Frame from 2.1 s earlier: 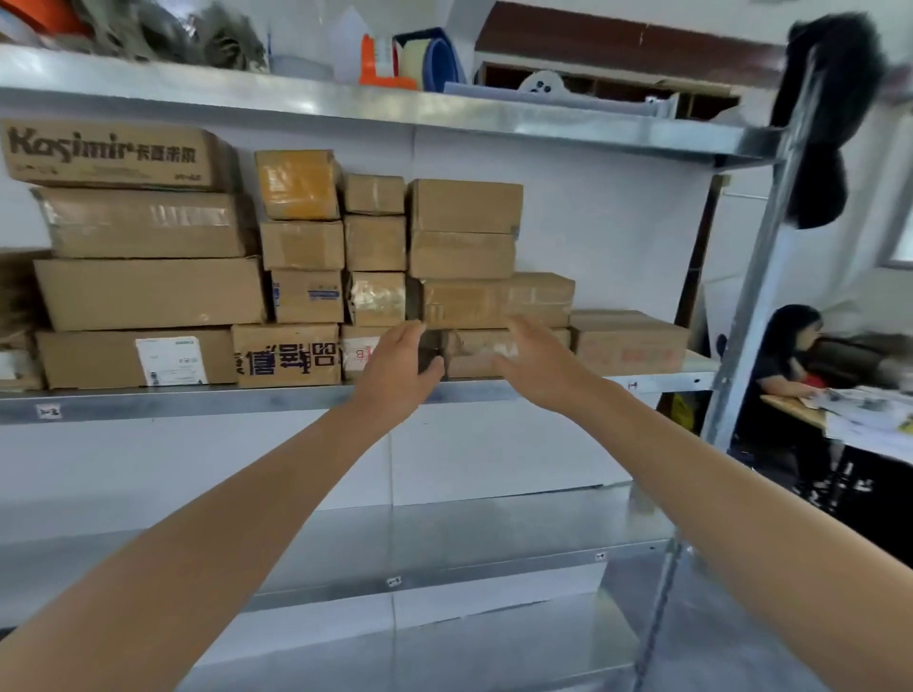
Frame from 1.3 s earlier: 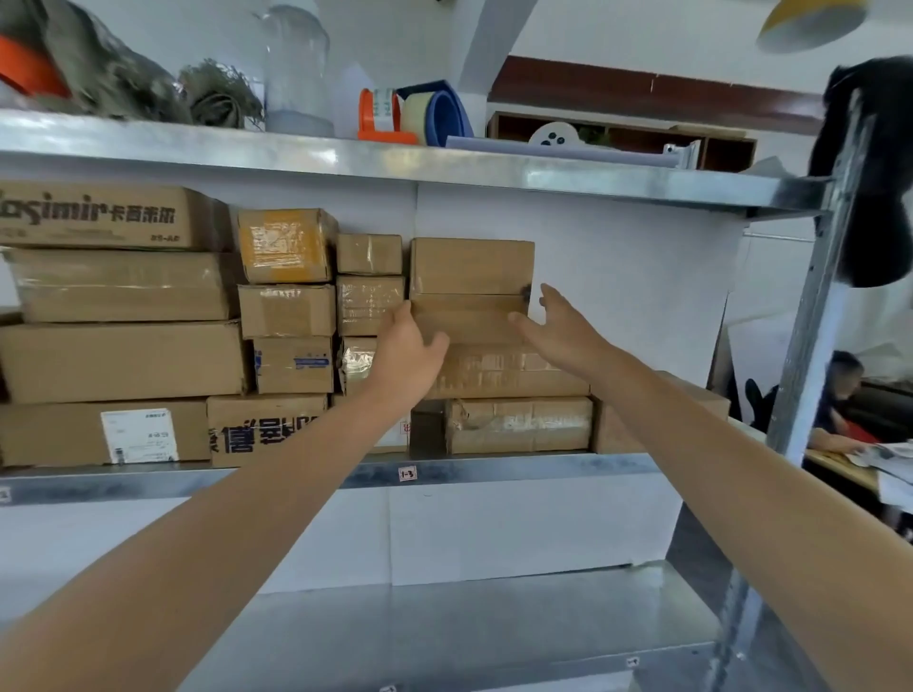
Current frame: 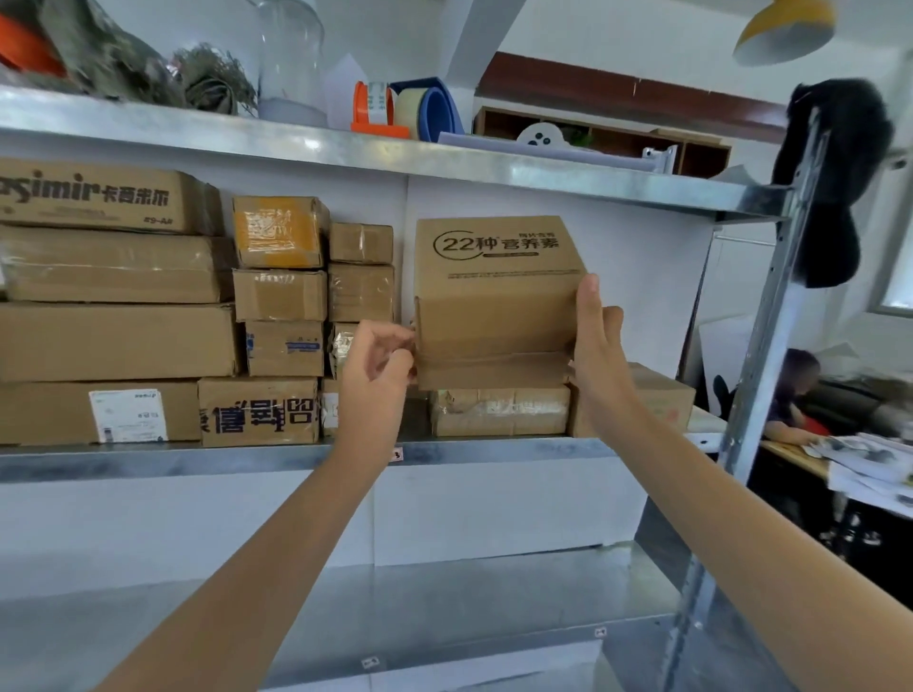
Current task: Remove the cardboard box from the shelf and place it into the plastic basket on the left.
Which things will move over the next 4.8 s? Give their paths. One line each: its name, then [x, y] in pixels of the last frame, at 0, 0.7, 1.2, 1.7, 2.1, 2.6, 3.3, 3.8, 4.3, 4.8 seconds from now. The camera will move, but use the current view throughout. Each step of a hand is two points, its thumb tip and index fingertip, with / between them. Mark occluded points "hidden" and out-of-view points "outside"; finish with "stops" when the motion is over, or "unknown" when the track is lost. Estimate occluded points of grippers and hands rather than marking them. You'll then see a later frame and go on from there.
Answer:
cardboard box with green note and 22 print: [499, 300] [373, 551] [233, 612] [230, 651] [225, 629] [144, 651] outside hidden hidden hidden
left hand: [405, 356]/[414, 340] [250, 584]/[282, 523] [104, 634]/[141, 629] [98, 637]/[114, 634] [102, 608]/[132, 602] [31, 653]/[34, 626] outside unknown
right hand: [590, 273]/[569, 310] [419, 556]/[426, 513] [304, 567]/[329, 571] [307, 605]/[318, 533] [286, 677]/[320, 529] [228, 581]/[251, 535] outside unknown

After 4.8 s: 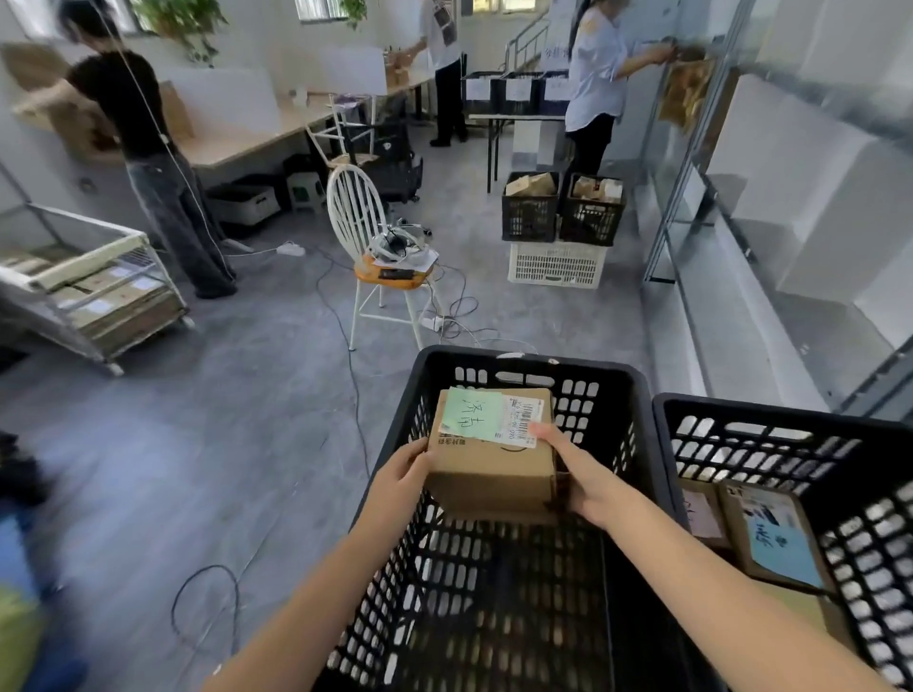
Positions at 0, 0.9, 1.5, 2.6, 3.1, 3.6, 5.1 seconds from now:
cardboard box with green note and 22 print: [492, 454] [477, 453] [470, 449] stops
left hand: [431, 452]/[437, 436] [469, 448]/[446, 421] [565, 393]/[557, 344] unknown
right hand: [524, 429]/[513, 445] [496, 433]/[502, 442] [572, 401]/[592, 375] unknown

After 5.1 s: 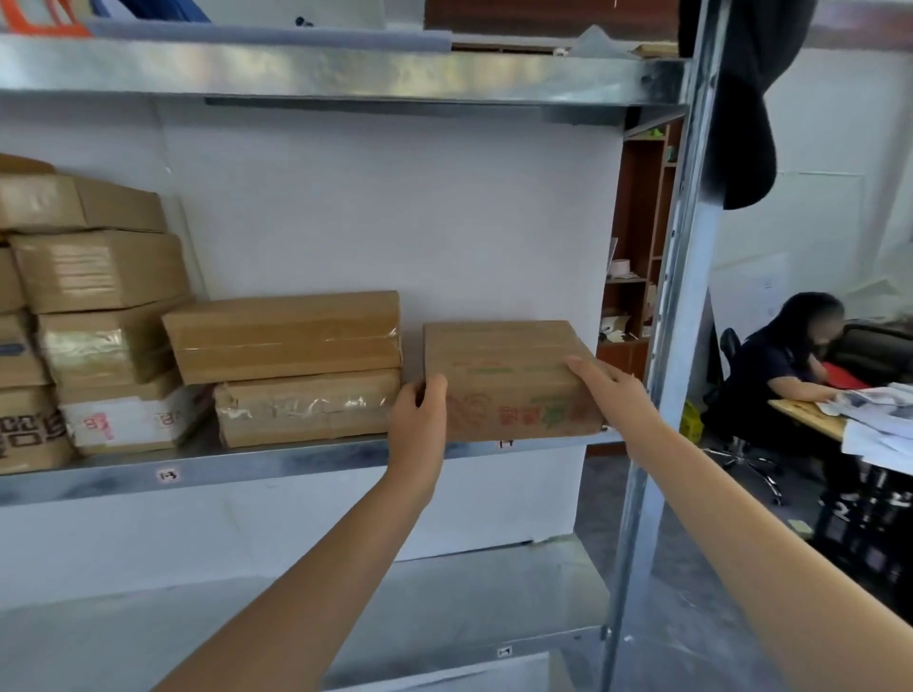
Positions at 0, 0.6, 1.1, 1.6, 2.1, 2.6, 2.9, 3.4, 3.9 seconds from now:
cardboard box with red-green print and 3321 label: [511, 380] [409, 517] [96, 689] outside outside outside outside hidden hidden
left hand: [436, 378]/[448, 385] [283, 530]/[299, 536] outside unknown
right hand: [571, 352]/[574, 361] [522, 507]/[513, 471] [228, 675]/[253, 633] outside outside outside outside unknown

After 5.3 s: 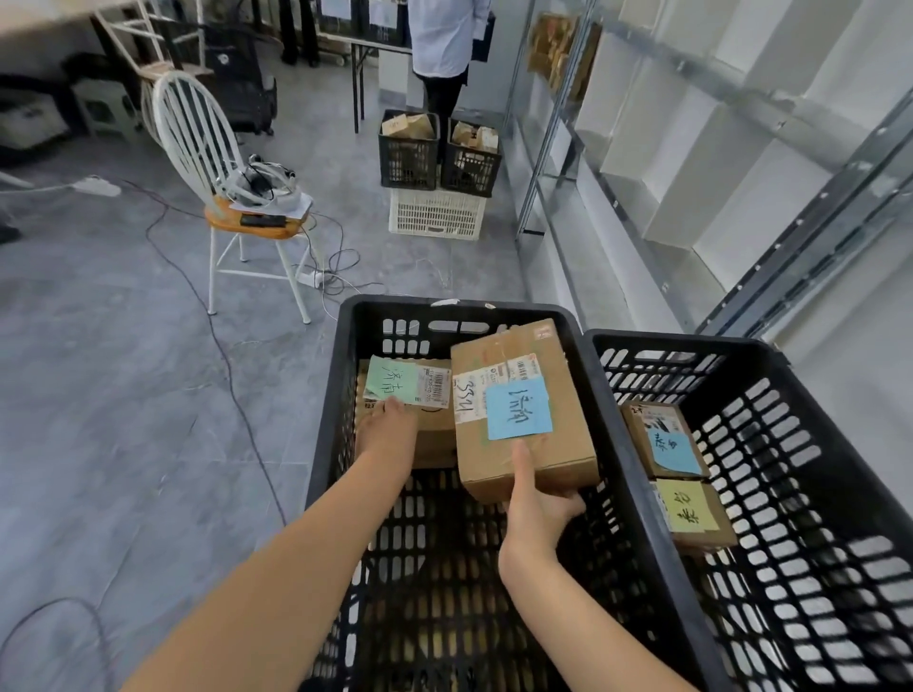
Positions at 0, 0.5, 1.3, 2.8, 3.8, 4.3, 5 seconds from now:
cardboard box with red-green print and 3321 label: [522, 408] [515, 416] [506, 430] [489, 452] [468, 392] stops
left hand: [384, 441]/[391, 405] [404, 434]/[393, 400] [506, 439]/[479, 378] [494, 451]/[477, 420] outside unknown
right hand: [513, 447]/[562, 473] [511, 446]/[545, 466] [512, 449]/[512, 461] [512, 425]/[500, 415] outside unknown

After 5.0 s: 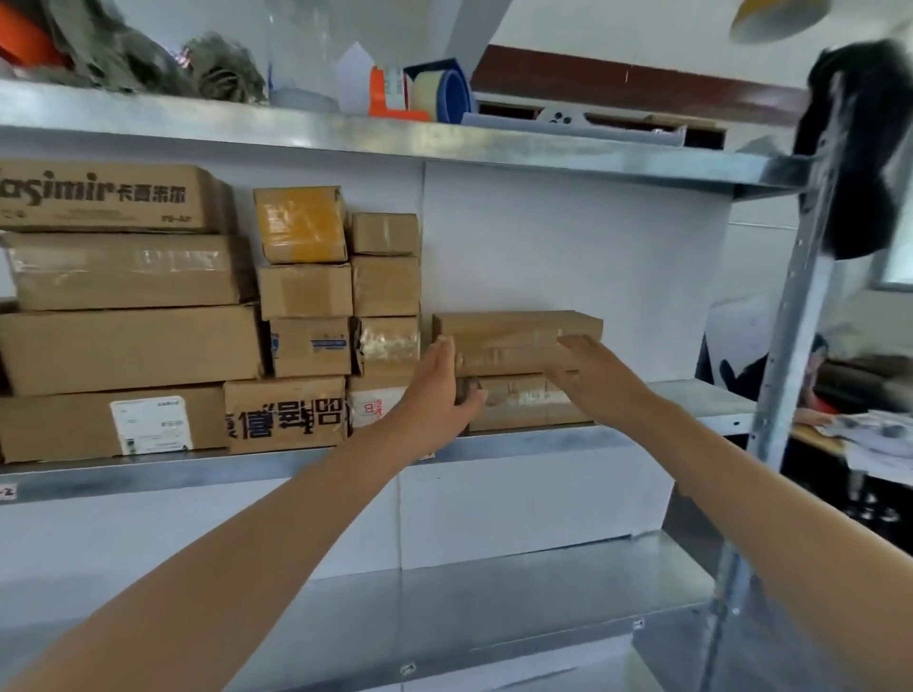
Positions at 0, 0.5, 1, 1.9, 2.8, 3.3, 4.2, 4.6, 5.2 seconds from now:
long narrow cardboard box with blue note: [516, 342] [516, 341] [547, 330] [455, 501] [238, 615] outside hidden hidden hidden
left hand: [484, 385]/[450, 333] [483, 377]/[436, 330] [475, 353]/[467, 334] [354, 527]/[353, 500] outside outside unknown
right hand: [544, 366]/[558, 342] [566, 327]/[588, 327] [634, 312]/[645, 318] [530, 485]/[545, 470] [338, 550]/[347, 553] [61, 654]/[115, 592] unknown

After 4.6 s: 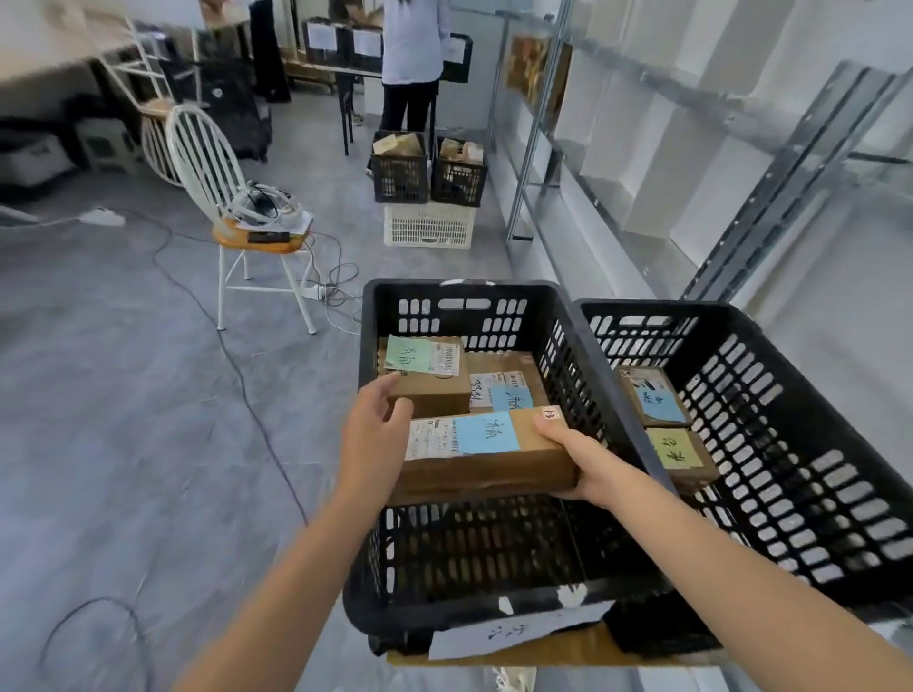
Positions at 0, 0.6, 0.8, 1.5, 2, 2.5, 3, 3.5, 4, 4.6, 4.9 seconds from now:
long narrow cardboard box with blue note: [479, 454] [472, 475] [473, 484] [480, 513] [480, 513] hidden hidden hidden hidden hidden hidden
left hand: [401, 399]/[398, 371] [419, 392]/[426, 366] [427, 396]/[431, 369] [598, 396]/[593, 344] outside unknown
right hand: [529, 421]/[536, 442] [522, 448]/[533, 459] [529, 453]/[536, 456] [637, 412]/[648, 362] outside unknown

